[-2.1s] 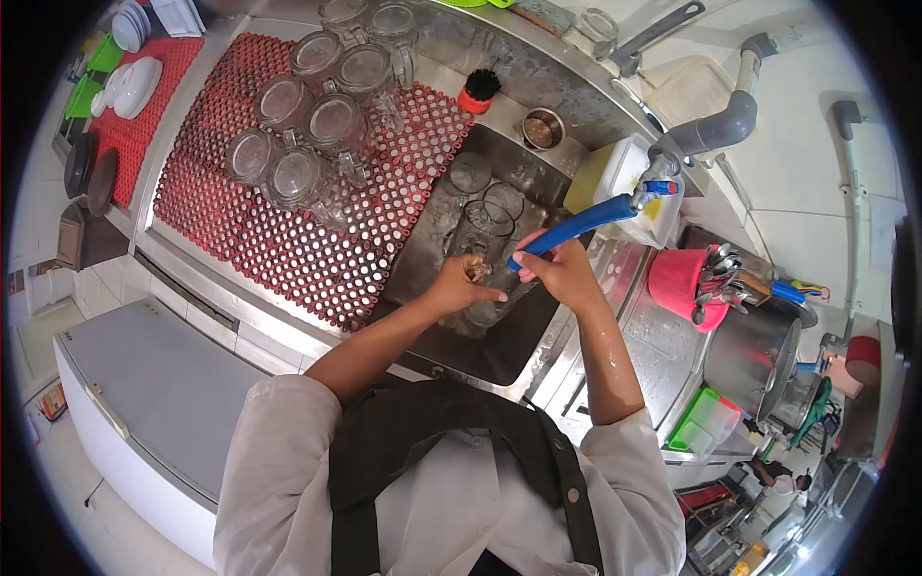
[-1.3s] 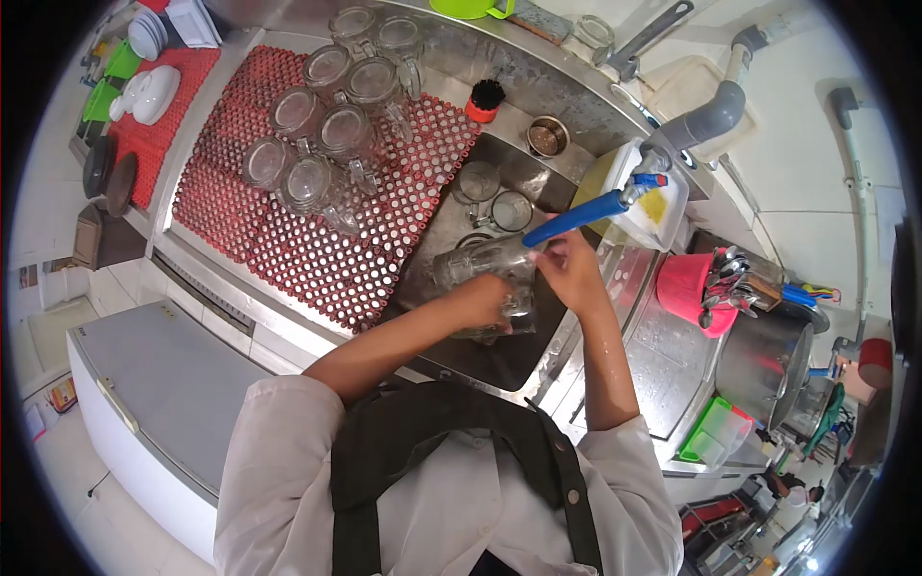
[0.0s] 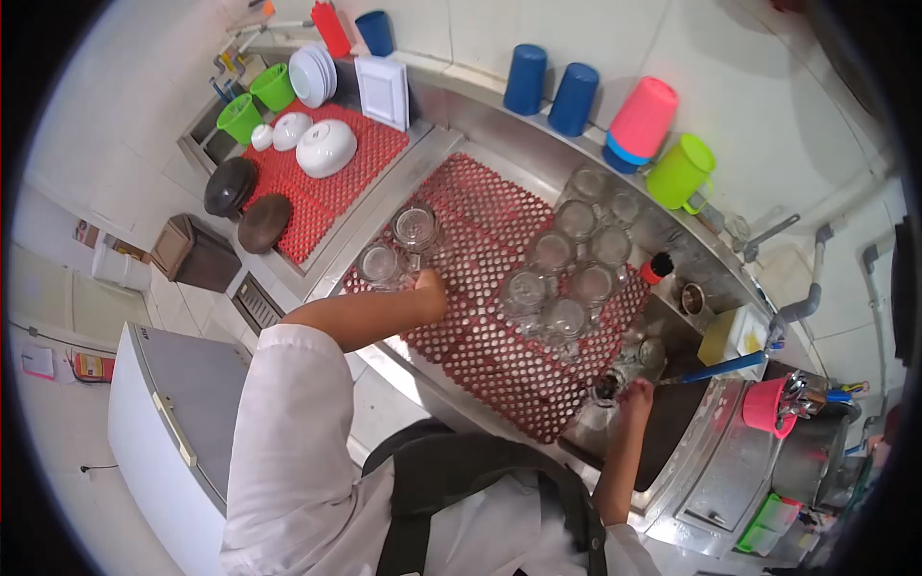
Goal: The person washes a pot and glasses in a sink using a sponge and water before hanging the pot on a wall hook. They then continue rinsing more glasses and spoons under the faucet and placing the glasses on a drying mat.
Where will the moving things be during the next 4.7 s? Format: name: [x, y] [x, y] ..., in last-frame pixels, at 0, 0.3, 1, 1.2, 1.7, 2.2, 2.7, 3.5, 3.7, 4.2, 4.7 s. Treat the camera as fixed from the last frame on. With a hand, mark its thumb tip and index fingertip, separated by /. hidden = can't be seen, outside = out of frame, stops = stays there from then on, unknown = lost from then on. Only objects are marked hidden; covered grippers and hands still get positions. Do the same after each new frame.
clear glass mug: [415, 232] [403, 224] [451, 134] [456, 133] [468, 135] stops
clear glass mug: [380, 268] [385, 264] [385, 264] [385, 264] [385, 264] [385, 264] [382, 273] [503, 344] [508, 346] [522, 349] [522, 349]
clear glass mug: [632, 331] [632, 331] [632, 331] [632, 331] [632, 331] [632, 331] [632, 331] [632, 331] [632, 331] [632, 331] [626, 382]
clear glass mug: [648, 351] [648, 351] [648, 351] [648, 351] [648, 351] [648, 351] [648, 351] [648, 351] [648, 351] [648, 351] [661, 393]
left hand: [434, 310]/[426, 296] [451, 315]/[457, 302] [402, 305]/[365, 259] [410, 309]/[379, 266] [411, 319]/[379, 273] [410, 329]/[373, 291] [403, 315]/[377, 277] [502, 369]/[501, 323] [502, 373]/[485, 321] [568, 438]/[571, 418] [649, 397]/[647, 398]
right hand: [629, 379]/[633, 375] [434, 259]/[438, 211] [464, 137]/[442, 112] [469, 129]/[446, 109] [482, 344]/[487, 336] [494, 417]/[506, 383] [495, 420]/[508, 389] [620, 403]/[625, 396] [630, 380]/[633, 375] [621, 351]/[627, 355] [644, 399]/[636, 398]

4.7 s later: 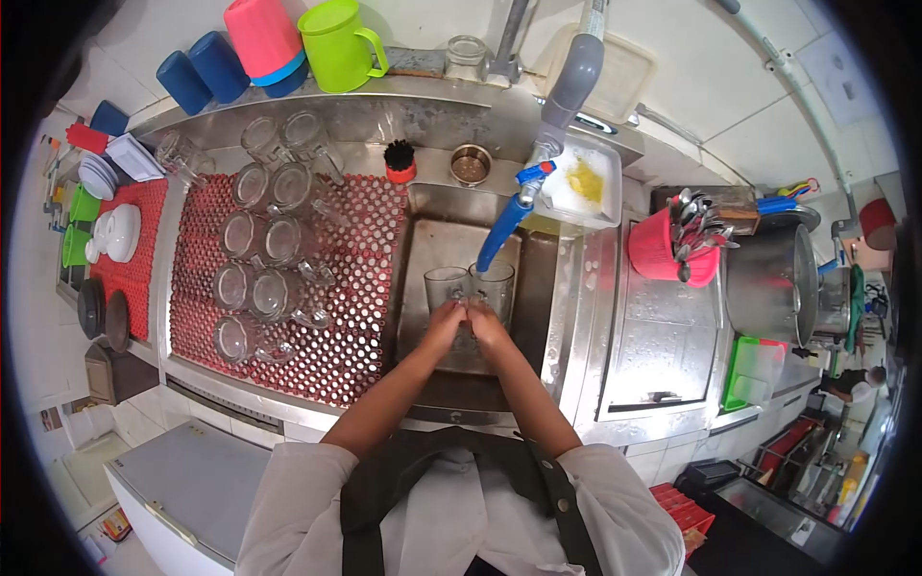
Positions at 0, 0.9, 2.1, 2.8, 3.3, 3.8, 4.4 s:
clear glass mug: [447, 292] [447, 297] [442, 290] [435, 295] [445, 299] [454, 343] [440, 334]
clear glass mug: [491, 289] [485, 301] [482, 303] [480, 309] [486, 314] [500, 340] [485, 353]
left hand: [463, 304]/[470, 304] [491, 319]/[487, 329] [478, 317]/[470, 332] [472, 322]/[463, 336] [480, 272]/[476, 279] [477, 291]/[477, 305] [475, 318]/[475, 334]
right hand: [464, 308]/[456, 309] [473, 257]/[478, 245] [483, 259]/[492, 252] [575, 176]/[510, 181] [548, 228]/[533, 209] [552, 189]/[559, 160] [525, 178]/[541, 151]

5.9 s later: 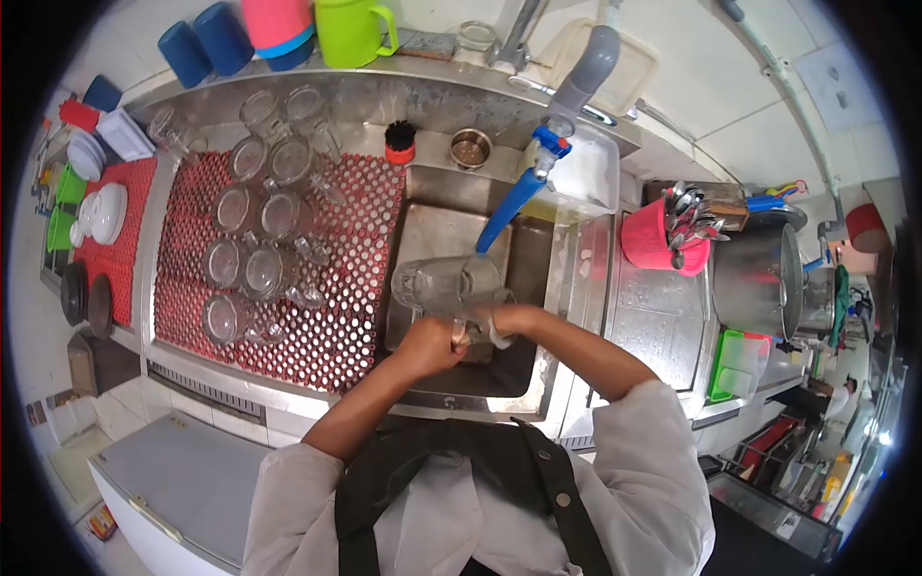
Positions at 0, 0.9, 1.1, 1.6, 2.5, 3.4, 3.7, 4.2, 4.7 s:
clear glass mug: [444, 282] [454, 275] [453, 280] [439, 270] [457, 289] [457, 285] [454, 282] [451, 277] [454, 257]
clear glass mug: [480, 328] [469, 328] [466, 331] [477, 309] [487, 337] [489, 335] [497, 316] [495, 316] [491, 297]
yellow sponge: hidden hidden hidden [510, 299] [431, 289] [472, 288] [585, 192] [576, 173] [566, 155]
left hand: [464, 347]/[456, 346] [457, 333]/[454, 327] [456, 335]/[454, 330] [465, 323]/[449, 319] [468, 342]/[466, 341] [474, 343]/[468, 336] [479, 332]/[464, 328] [485, 325]/[459, 320] [496, 285]/[474, 289]
right hand: [473, 334]/[463, 330] [446, 299]/[437, 297] [442, 294]/[432, 292] [503, 280]/[493, 284] [434, 301]/[424, 289] [462, 269]/[443, 271] [587, 180]/[580, 167] [550, 153]/[550, 129] [573, 154]/[557, 115]

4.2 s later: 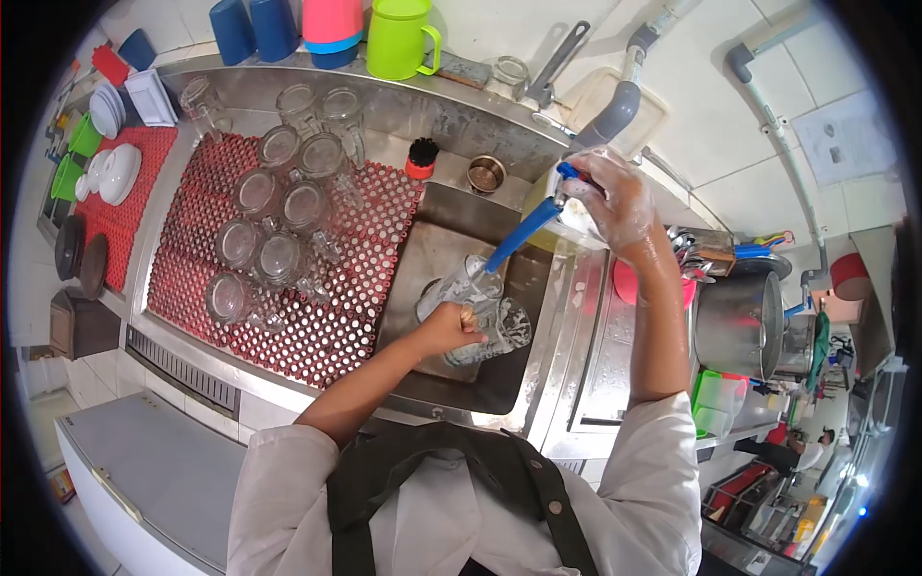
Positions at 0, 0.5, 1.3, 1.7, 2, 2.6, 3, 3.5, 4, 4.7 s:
clear glass mug: [457, 291] [458, 274] [443, 296] [447, 285] [452, 274] [441, 275] [445, 282] [439, 344] [438, 288] [435, 277]
clear glass mug: [494, 331] [490, 315] [471, 332] [477, 317] [492, 295] [491, 291] [497, 296] [478, 337] [482, 299] [487, 287]
left hand: [483, 340]/[459, 331] [495, 304]/[474, 306] [497, 300]/[489, 308] [489, 299]/[479, 301] [490, 302]/[474, 314] [483, 307]/[465, 323] [489, 312]/[468, 327] [455, 292]/[451, 303] [478, 317]/[457, 327] [472, 318]/[452, 327]
right hand: [572, 185]/[575, 164] [592, 187]/[585, 154] [438, 253]/[440, 256] [488, 258]/[480, 251] [487, 254]/[491, 242] [489, 253]/[489, 250] [480, 239]/[481, 233] [481, 248]/[487, 245] [500, 256]/[508, 265] [504, 257]/[508, 257]

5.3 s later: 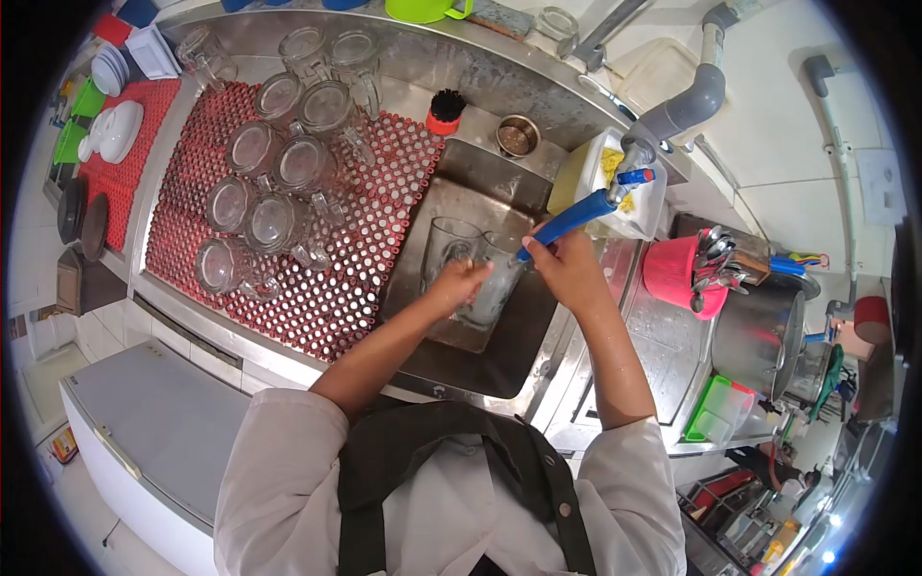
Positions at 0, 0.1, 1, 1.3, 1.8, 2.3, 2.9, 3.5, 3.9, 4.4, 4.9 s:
clear glass mug: [451, 252] [442, 270] [460, 284] [474, 258] [469, 262] [446, 270] [465, 282] [480, 268] [475, 271] [159, 95] [207, 141]
clear glass mug: [494, 279] [488, 288] [503, 317] [522, 289] [514, 294] [465, 320] [420, 300] [415, 278] [395, 277] [90, 184] [163, 177]
left hand: [491, 267]/[474, 281] [479, 248]/[470, 263] [474, 271]/[457, 290] [505, 307]/[490, 309] [500, 315]/[481, 318] [509, 305]/[496, 307] [493, 357]/[482, 349] [446, 358]/[440, 348] [448, 385]/[453, 371] [159, 266]/[169, 234] [198, 204]/[204, 195]
right hand: [531, 243]/[536, 242] [535, 242]/[540, 242] [518, 249]/[522, 253] [520, 230]/[525, 227] [514, 238]/[516, 229] [503, 239]/[495, 234] [554, 249]/[537, 268] [640, 184]/[660, 189] [629, 162]/[655, 169] [559, 231]/[605, 207] [159, 218]/[174, 202]

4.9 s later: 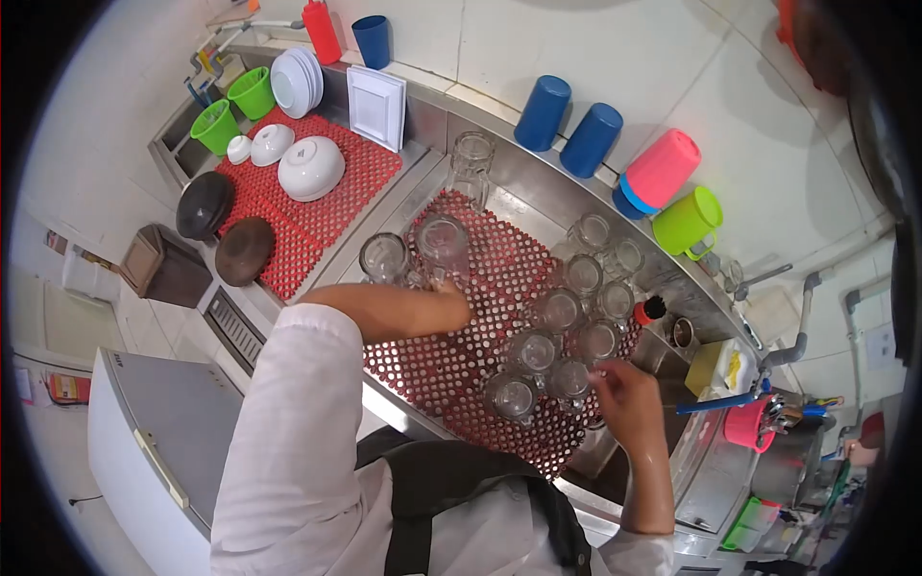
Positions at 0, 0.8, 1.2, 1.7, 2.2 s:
clear glass mug: [442, 249] [508, 225] [510, 176] stops
clear glass mug: [388, 262] [402, 274] [445, 206] [457, 192] [461, 192]
left hand: [438, 314]/[439, 305] [411, 293]/[371, 256] [446, 230]/[429, 185] [457, 218]/[441, 174] [415, 283]/[383, 258]
right hand: [594, 379]/[602, 370] [500, 229]/[512, 190] [511, 187]/[510, 144] [523, 224]/[521, 165] [625, 428]/[630, 429]

